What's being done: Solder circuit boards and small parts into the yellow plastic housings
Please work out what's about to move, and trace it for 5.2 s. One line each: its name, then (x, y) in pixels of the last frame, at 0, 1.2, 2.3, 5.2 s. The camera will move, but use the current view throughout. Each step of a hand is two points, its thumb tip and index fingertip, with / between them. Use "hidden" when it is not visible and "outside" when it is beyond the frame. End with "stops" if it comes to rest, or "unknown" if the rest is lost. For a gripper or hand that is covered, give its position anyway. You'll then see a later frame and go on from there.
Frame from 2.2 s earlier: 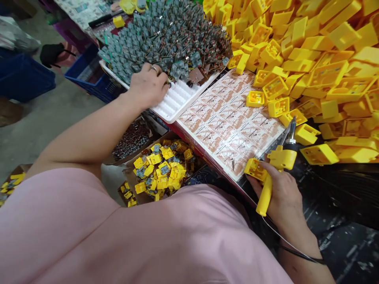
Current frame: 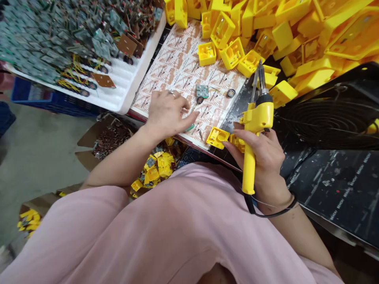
left hand: (193, 113)/(184, 111) (207, 130)/(204, 131) (209, 131)/(207, 133) (207, 137)/(202, 138)
right hand: (228, 141)/(231, 133) (327, 197)/(352, 164) (262, 177)/(266, 182) (260, 189)/(262, 186)

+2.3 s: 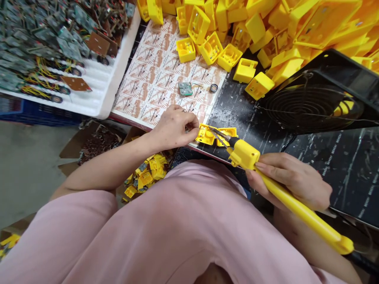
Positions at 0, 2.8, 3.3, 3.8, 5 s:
left hand: (196, 127)/(195, 130) (195, 133)/(191, 135) (196, 135)/(193, 135) (195, 133)/(192, 132) (185, 99)/(190, 101)
right hand: (249, 167)/(253, 171) (248, 179)/(249, 176) (241, 181)/(249, 183) (253, 159)/(262, 135) (235, 140)/(241, 135)

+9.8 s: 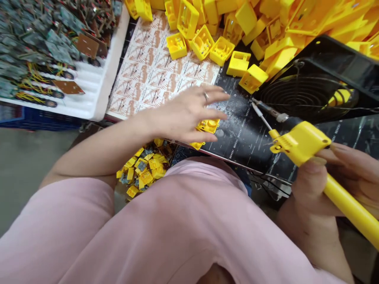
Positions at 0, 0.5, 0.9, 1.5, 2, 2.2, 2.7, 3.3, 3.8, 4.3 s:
left hand: (209, 132)/(217, 122) (219, 100)/(224, 90) (215, 119)/(215, 104) (193, 103)/(198, 103) (199, 125)/(201, 110) (192, 128)/(203, 123) (192, 137)/(200, 116) (176, 117)/(194, 108) (165, 113)/(176, 97) unknown

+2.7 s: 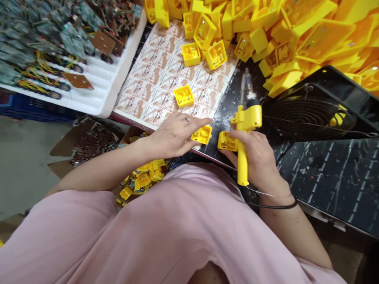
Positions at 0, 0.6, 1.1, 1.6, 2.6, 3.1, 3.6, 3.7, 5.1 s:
left hand: (200, 142)/(211, 122) (186, 121)/(204, 115) (177, 116)/(190, 103) unknown
right hand: (225, 148)/(230, 134) (209, 142)/(207, 127) (220, 140)/(227, 120) (216, 132)/(218, 121) (378, 178)/(319, 136) (245, 168)/(256, 168) (238, 165)/(244, 167) (238, 165)/(244, 167) unknown

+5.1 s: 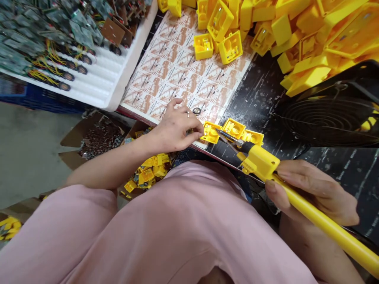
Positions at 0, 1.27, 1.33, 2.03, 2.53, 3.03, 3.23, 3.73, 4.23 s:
left hand: (198, 130)/(198, 134) (202, 134)/(197, 135) (205, 135)/(199, 136) unknown

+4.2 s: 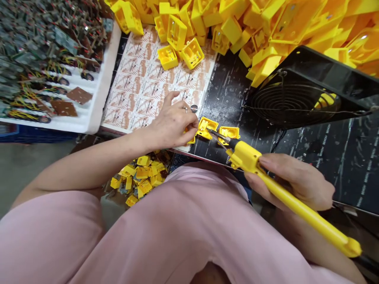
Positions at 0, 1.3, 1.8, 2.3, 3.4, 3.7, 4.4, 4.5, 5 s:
left hand: (194, 127)/(193, 130) (194, 120)/(195, 122) (199, 119)/(199, 122) (199, 120)/(199, 123) (200, 120)/(199, 120) (200, 120)/(198, 122) (198, 118)/(196, 118) (197, 118)/(195, 119) (197, 118)/(198, 119)

